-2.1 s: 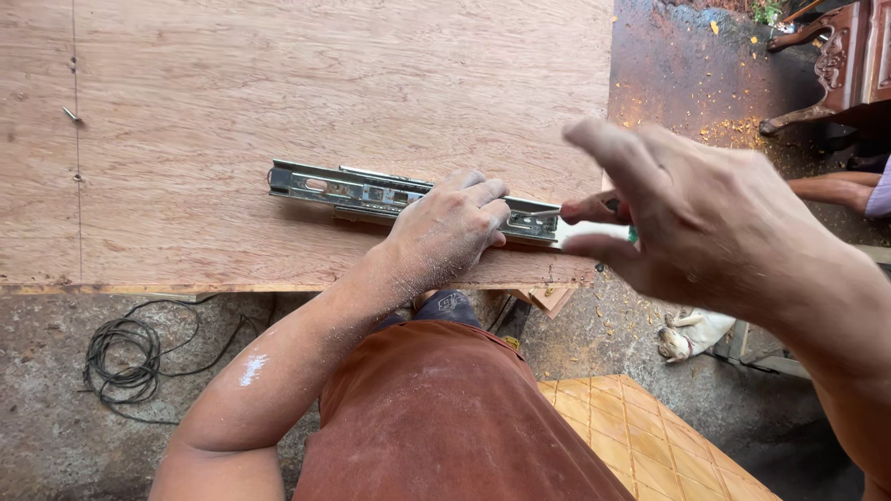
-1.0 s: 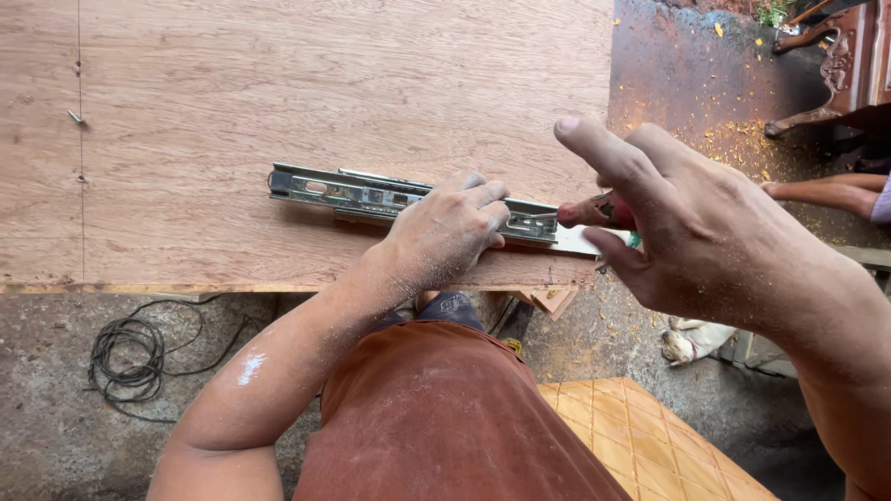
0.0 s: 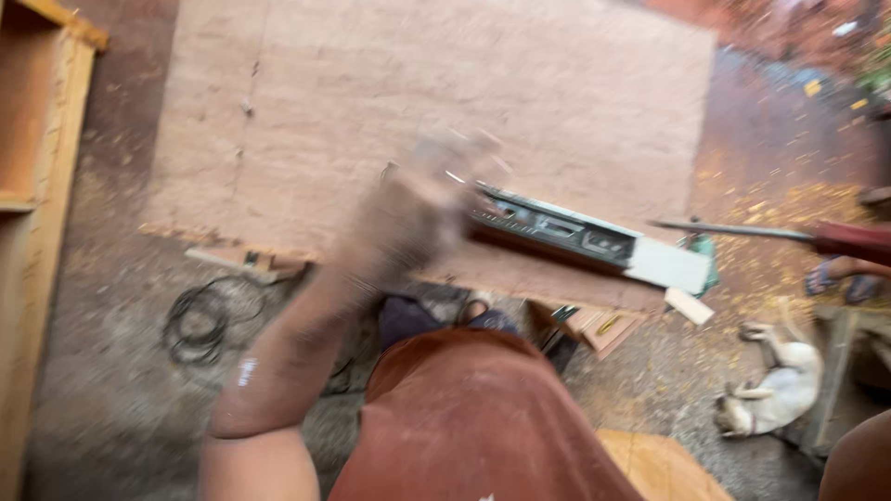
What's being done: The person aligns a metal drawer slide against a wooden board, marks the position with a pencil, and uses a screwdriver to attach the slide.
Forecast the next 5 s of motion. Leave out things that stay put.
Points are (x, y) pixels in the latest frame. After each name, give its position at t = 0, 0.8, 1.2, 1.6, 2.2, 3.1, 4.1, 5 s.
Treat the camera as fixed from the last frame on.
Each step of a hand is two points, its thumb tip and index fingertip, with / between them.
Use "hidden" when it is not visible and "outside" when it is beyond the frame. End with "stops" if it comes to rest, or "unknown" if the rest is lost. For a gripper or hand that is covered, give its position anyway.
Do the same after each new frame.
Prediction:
metal drawer slide on pale wooden strip: (554, 232) (585, 226) (568, 212) (560, 193) (540, 182) (535, 211) (501, 202) (537, 233)
red-handled screwdriver: (828, 238) (735, 273) (692, 266) (666, 263) (628, 257) hidden hidden (581, 266)
small metal screw: (246, 109) hidden hidden hidden hidden hidden hidden (453, 258)
left hand: (493, 199)/(500, 171) (346, 135)/(350, 136) (440, 200)/(452, 188) (442, 188)/(441, 168) (431, 202)/(439, 188) (445, 285)/(442, 229) (432, 274)/(432, 214) (443, 261)/(452, 254)
right hand: (676, 221)/(720, 167) (590, 281)/(581, 232) (543, 269)/(531, 218) (556, 273)/(538, 213) (511, 251)/(497, 206) (512, 294)/(505, 244) (559, 293)/(553, 231) (607, 287)/(667, 266)

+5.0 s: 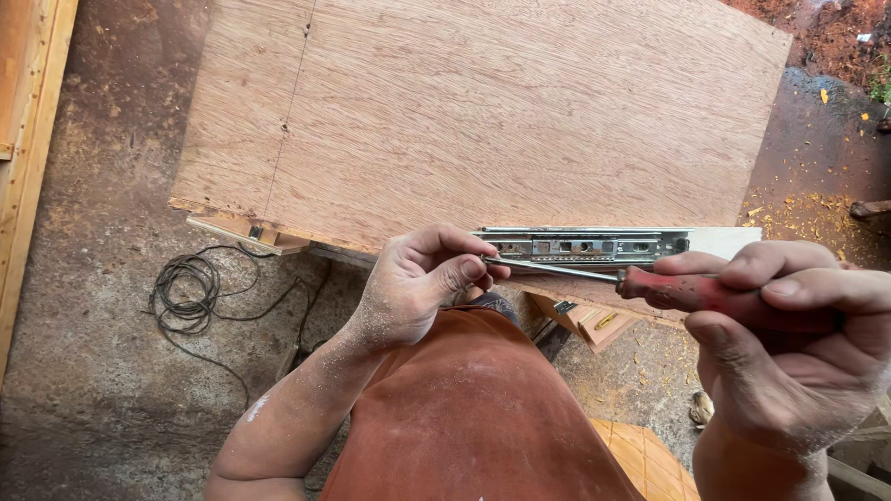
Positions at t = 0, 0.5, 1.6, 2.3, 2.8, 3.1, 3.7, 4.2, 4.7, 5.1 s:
metal drawer slide on pale wooden strip: (615, 248) (603, 240) (577, 234) (582, 233) (576, 235) (559, 235) (559, 230) (577, 233) (575, 245) (576, 229)
red-handled screwdriver: (668, 289) (599, 262) (526, 236) (515, 252) (499, 247) (513, 248) (519, 228) (531, 241) (522, 261) (527, 240)
left hand: (474, 262)/(485, 254) (480, 246)/(488, 236) (477, 247)/(484, 230) (490, 274)/(482, 221) stops
right hand: (702, 317)/(777, 301) (598, 283)/(649, 246) (523, 271)/(536, 237) (533, 283)/(526, 254) (519, 283)/(509, 239) (532, 281)/(534, 229) (518, 281)/(550, 210) (514, 283)/(538, 211) (539, 280)/(559, 251) (547, 293)/(547, 253)

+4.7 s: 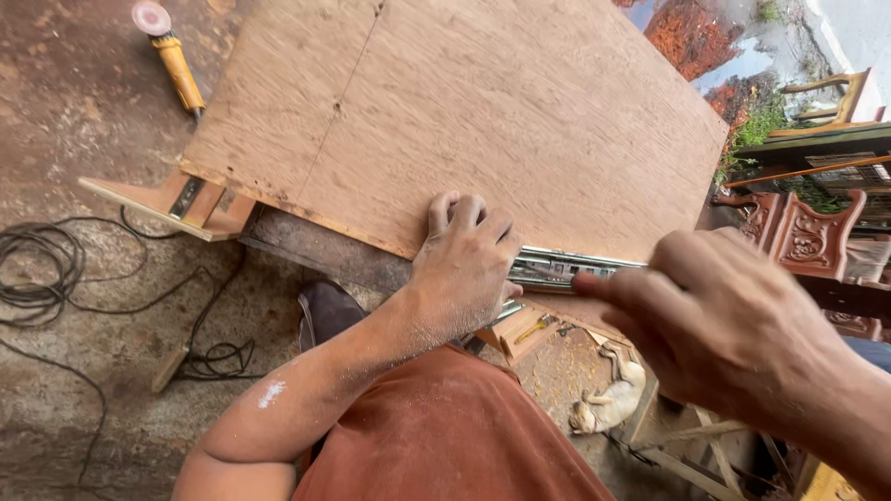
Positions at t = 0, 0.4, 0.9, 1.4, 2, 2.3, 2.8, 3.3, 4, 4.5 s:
metal drawer slide on pale wooden strip: (613, 276) (614, 262) (605, 275) (615, 268) (610, 270) (609, 270) (608, 267) (607, 264) (605, 265) (590, 263)
red-handled screwdriver: (590, 285) (596, 268) (597, 286) (604, 278) (607, 274) (612, 274) (604, 270) (593, 269) stops
left hand: (519, 290)/(507, 241) (516, 288)/(508, 241) (518, 288)/(509, 241) (516, 291)/(508, 243) (518, 291)/(512, 239) (517, 292)/(511, 240) (520, 294)/(522, 230) (517, 291)/(513, 236) stops
right hand: (608, 304)/(629, 280) (612, 316)/(615, 281) (601, 312)/(601, 257) (613, 322)/(636, 294) (621, 329)/(630, 275) (607, 324)/(609, 267) (615, 310)/(631, 258) (618, 306)/(626, 280) (620, 308)/(639, 283) (621, 292)/(629, 269)

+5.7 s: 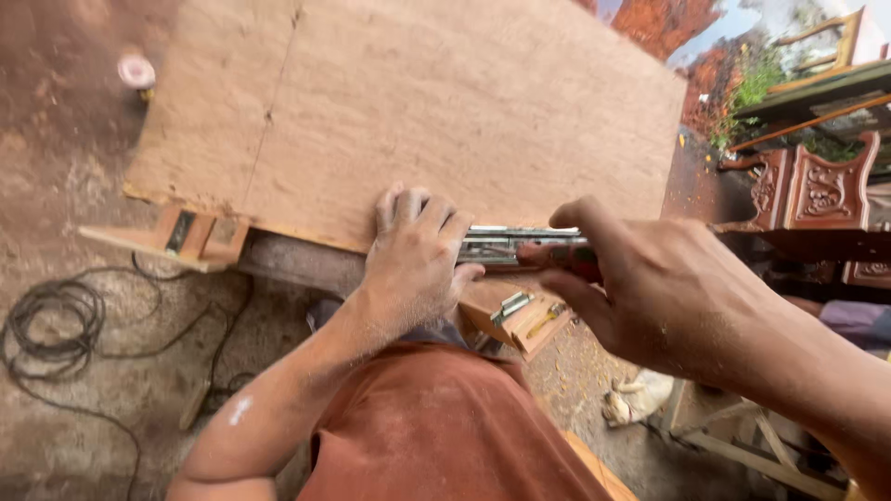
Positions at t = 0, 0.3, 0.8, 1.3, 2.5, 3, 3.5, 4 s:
metal drawer slide on pale wooden strip: (560, 245) (548, 240) (564, 247) (544, 250) (612, 283) (538, 298) (404, 316) (363, 328)
red-handled screwdriver: (548, 255) (555, 230) (707, 288) (694, 254) (702, 267) (651, 284) (541, 307) (499, 317)
left hand: (479, 275)/(466, 222) (480, 272)/(467, 227) (474, 281)/(463, 219) (447, 273)/(448, 228) (519, 327)/(546, 308) (434, 319)/(430, 296) (311, 325)/(294, 288) (303, 343)/(292, 297)
right hand: (550, 287)/(570, 246) (544, 258)/(572, 257) (692, 289)/(683, 252) (622, 271)/(620, 238) (679, 249)/(696, 250) (622, 287)/(633, 274) (512, 320)/(525, 299) (470, 321)/(483, 313)

